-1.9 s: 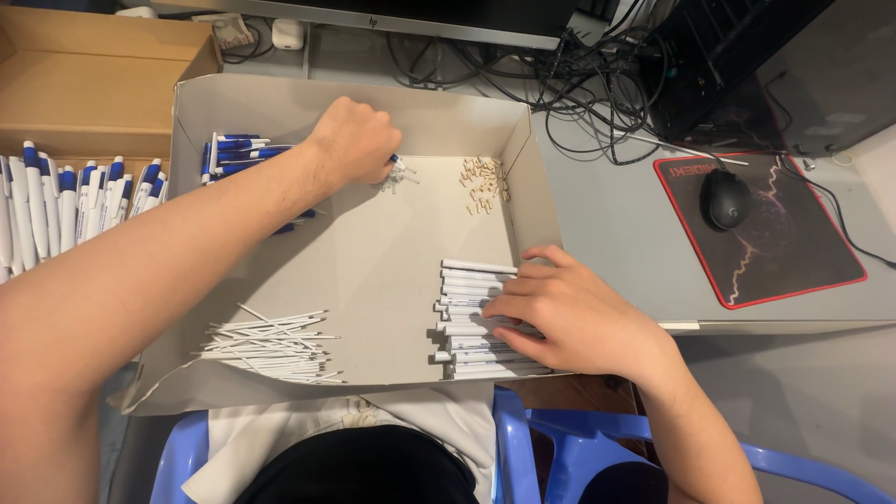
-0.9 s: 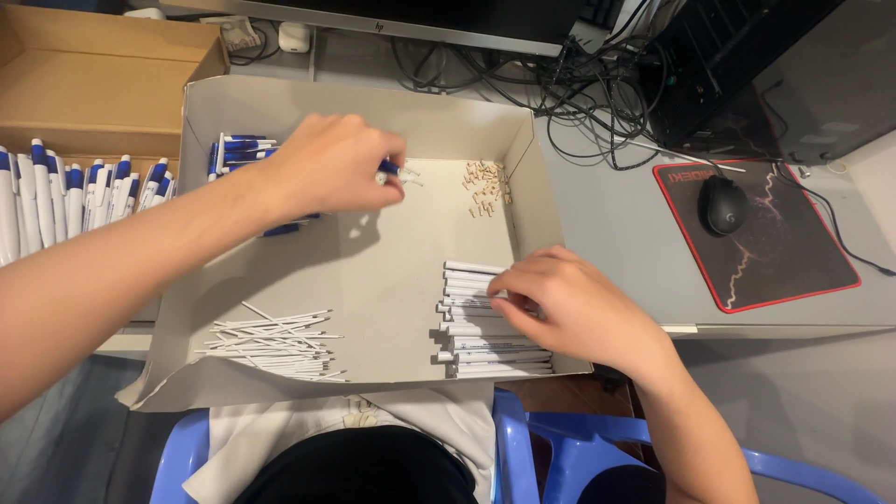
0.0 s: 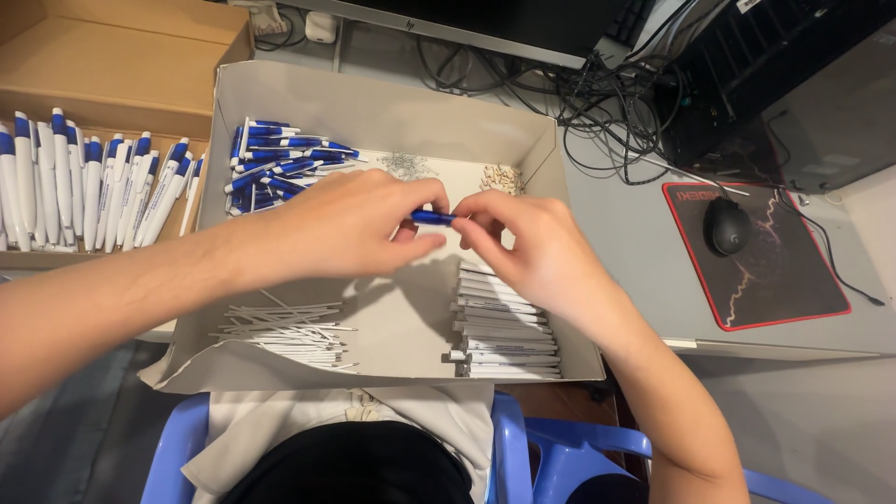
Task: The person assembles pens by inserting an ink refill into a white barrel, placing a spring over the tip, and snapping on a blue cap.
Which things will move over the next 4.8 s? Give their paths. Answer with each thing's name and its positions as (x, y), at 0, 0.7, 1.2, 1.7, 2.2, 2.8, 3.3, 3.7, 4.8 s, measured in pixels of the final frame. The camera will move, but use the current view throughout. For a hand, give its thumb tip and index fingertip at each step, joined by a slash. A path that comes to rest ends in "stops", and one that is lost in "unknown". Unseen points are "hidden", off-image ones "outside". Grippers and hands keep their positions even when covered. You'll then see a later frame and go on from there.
blue pen cap: (431, 217) (428, 215) (428, 222) (423, 225) (376, 183) (292, 134) hidden hidden hidden
left hand: (426, 239)/(430, 229) (418, 218)/(426, 221) (412, 221)/(410, 233) (401, 226)/(421, 233) (369, 181)/(371, 182) (263, 129)/(254, 132) (400, 224)/(411, 221) (416, 240)/(432, 249) (434, 234)/(448, 236)
right hand: (465, 224)/(449, 219) (459, 230)/(446, 227) (448, 241)/(435, 240) (449, 236)/(434, 237) (453, 237)/(455, 244) (446, 241)/(445, 246) (449, 237)/(434, 237) (452, 240)/(437, 240) (460, 233)/(447, 234)

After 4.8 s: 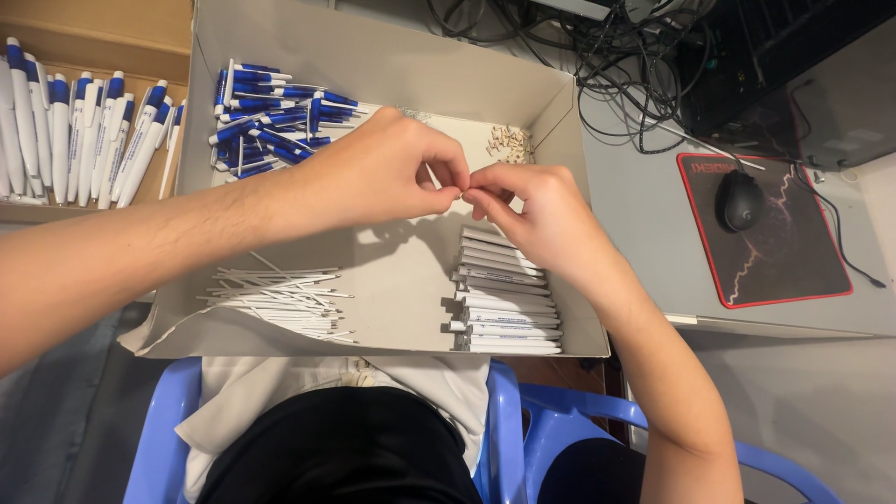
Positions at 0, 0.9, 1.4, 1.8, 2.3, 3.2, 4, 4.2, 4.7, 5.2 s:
left hand: (445, 194)/(461, 196) (470, 140)/(496, 136) (474, 127)/(472, 142) (485, 130)/(472, 143) (495, 138)/(486, 145) (389, 97)/(421, 75) (38, 153)/(57, 132) (144, 144)/(154, 132) (172, 147)/(157, 146) (171, 149)/(140, 163)
right hand: (474, 194)/(460, 194) (505, 159)/(481, 134) (539, 158)/(522, 139) (540, 165)/(519, 143) (543, 170)/(522, 146) (532, 172)/(514, 155) (509, 188)/(490, 167) (507, 191)/(488, 171) (506, 188)/(485, 171) (504, 184)/(488, 176)

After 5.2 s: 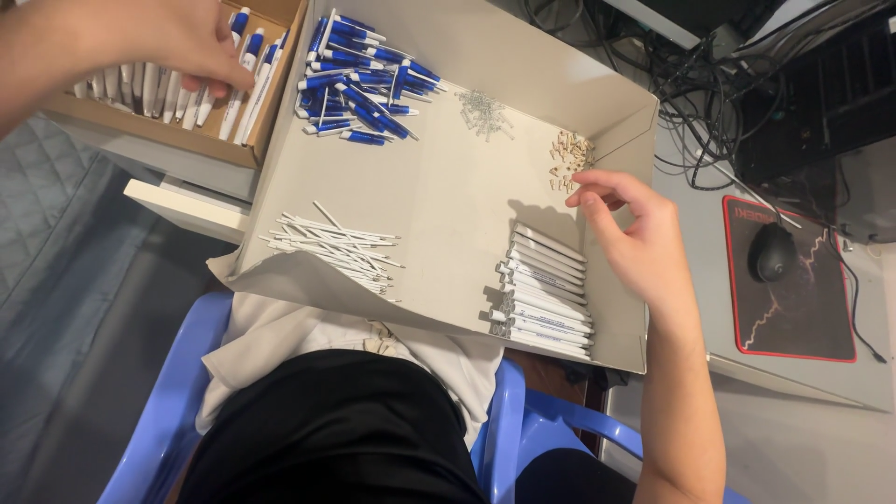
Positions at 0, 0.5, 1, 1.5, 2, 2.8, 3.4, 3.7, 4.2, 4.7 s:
white pen barrel with refill: (239, 87) (224, 76) (426, 106) (550, 239) (552, 246) (525, 211) (512, 208) (510, 214) (515, 211) (509, 217)
blue pen cap: (255, 43) (250, 27) (464, 6) (595, 173) (589, 189) (477, 195) (474, 198) (458, 195) (460, 193) (451, 203)
left hand: (248, 87)/(216, 96) (260, 63)/(225, 80) (419, 84)/(410, 92) (539, 232)/(516, 238) (541, 244)/(526, 249) (464, 216)/(477, 191) (475, 189)/(452, 232) (448, 201)/(411, 231) (435, 193)/(440, 190) (434, 226)/(457, 193)
right hand: (588, 196)/(571, 185) (590, 193)/(573, 184) (587, 200)/(559, 195) (511, 266)/(518, 273) (518, 273)/(526, 280) (560, 216)/(545, 237) (543, 212)/(552, 240) (541, 226)/(537, 227) (549, 228)/(560, 226) (546, 226)/(552, 229)

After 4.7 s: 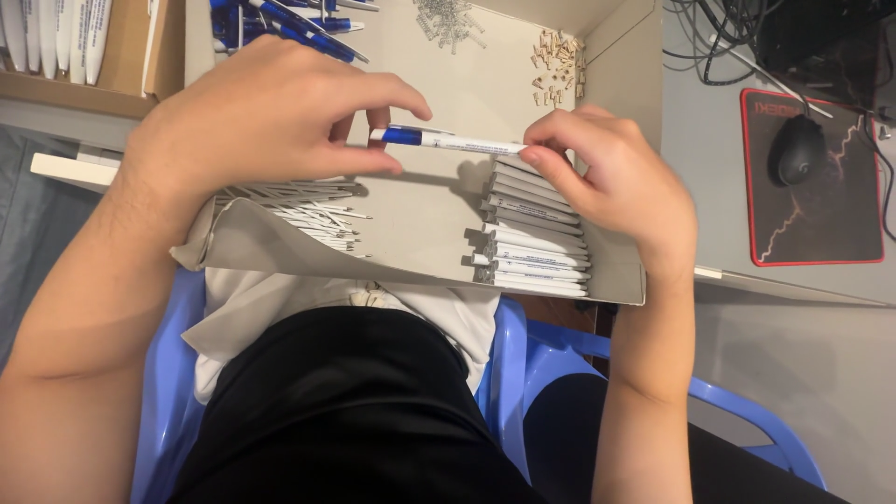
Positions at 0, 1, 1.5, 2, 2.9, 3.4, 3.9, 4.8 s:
white pen barrel with refill: (472, 144) (482, 165) (481, 199) (479, 183) (478, 206) (476, 204) (474, 201) (477, 195)
blue pen cap: (400, 136) (416, 152) (416, 187) (410, 172) (408, 189) (411, 192) (410, 189) (415, 182)
left hand: (391, 167)/(414, 123) (418, 175)/(430, 158) (416, 202)/(427, 186) (408, 186)/(423, 170) (405, 206)/(421, 196) (404, 210)/(416, 195) (406, 205)/(425, 185) (412, 190)/(417, 202)
right hand: (527, 151)/(534, 154) (540, 171)/(535, 182) (535, 212)/(532, 216) (536, 194)/(545, 214) (531, 223)/(534, 225) (539, 209)/(539, 221) (530, 212)/(543, 215) (534, 207)/(531, 224)

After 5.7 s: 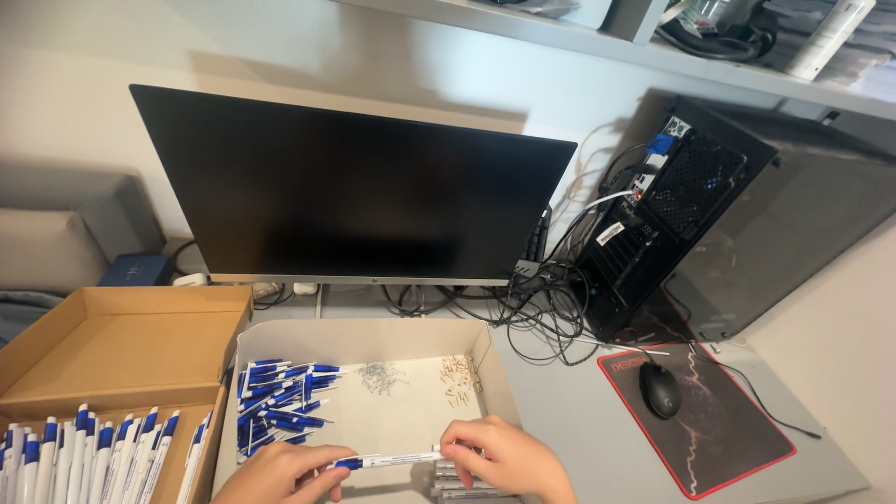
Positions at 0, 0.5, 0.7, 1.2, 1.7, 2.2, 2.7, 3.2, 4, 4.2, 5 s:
white pen barrel with refill: (399, 459) (400, 452) (401, 453) (401, 455) (402, 463) (403, 469) (414, 474) (412, 482) (415, 484) (412, 487) (423, 475)
blue pen cap: (347, 463) (348, 460) (347, 461) (349, 463) (351, 466) (354, 471) (362, 477) (363, 480) (365, 486) (365, 490) (354, 475)
left hand: (345, 473)/(363, 469) (347, 471)/(365, 469) (347, 468)/(363, 476) (349, 472)/(362, 479) (349, 474)/(367, 468) (351, 480)/(368, 467) (356, 485)/(375, 471) (357, 487)/(374, 477) (361, 491)/(381, 472) (363, 492)/(379, 485) (349, 488)/(357, 469)
right hand: (446, 449)/(451, 462) (452, 441)/(449, 460) (451, 445)/(455, 464) (453, 437)/(457, 459) (446, 455)/(453, 466) (450, 458)/(449, 476) (453, 478)/(465, 474) (448, 478)/(448, 487) (442, 490)/(437, 483) (437, 483)/(434, 488) (447, 477)/(444, 476)

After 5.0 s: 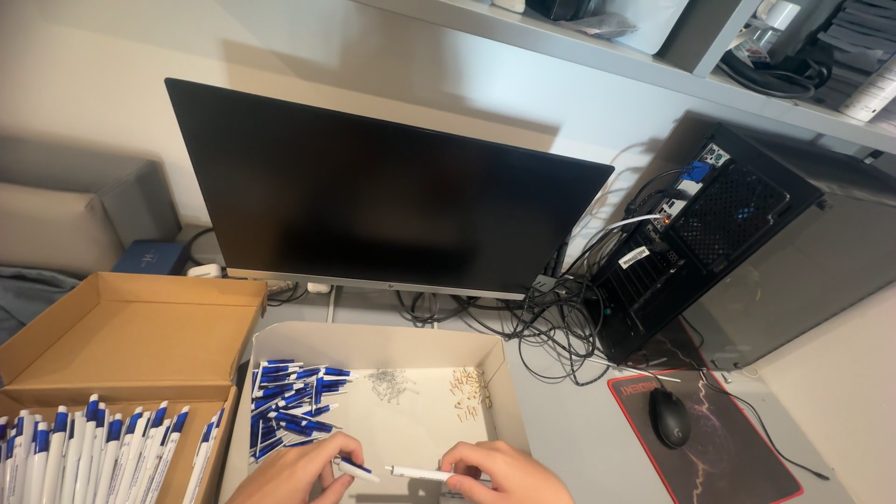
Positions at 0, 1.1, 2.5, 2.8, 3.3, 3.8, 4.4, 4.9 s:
white pen barrel with refill: (426, 475) (439, 457) (437, 473) (440, 471) (439, 464) (441, 460) stops
blue pen cap: (356, 469) (323, 448) (409, 349) (457, 364) (458, 366) (352, 351) (294, 357) hidden
left hand: (350, 482)/(359, 463) (339, 446)/(326, 464) (403, 355)/(413, 340) (451, 365)/(457, 367) (452, 371)/(453, 363) (350, 359)/(349, 349) (284, 362)/(273, 363) (275, 349)/(275, 373)
right hand: (450, 479)/(447, 478) (459, 461)/(457, 464) (457, 476)/(448, 472) (462, 475)/(458, 473) (460, 469)/(458, 468) (462, 465)/(460, 467) (464, 461)/(461, 461) (463, 464)/(459, 459)

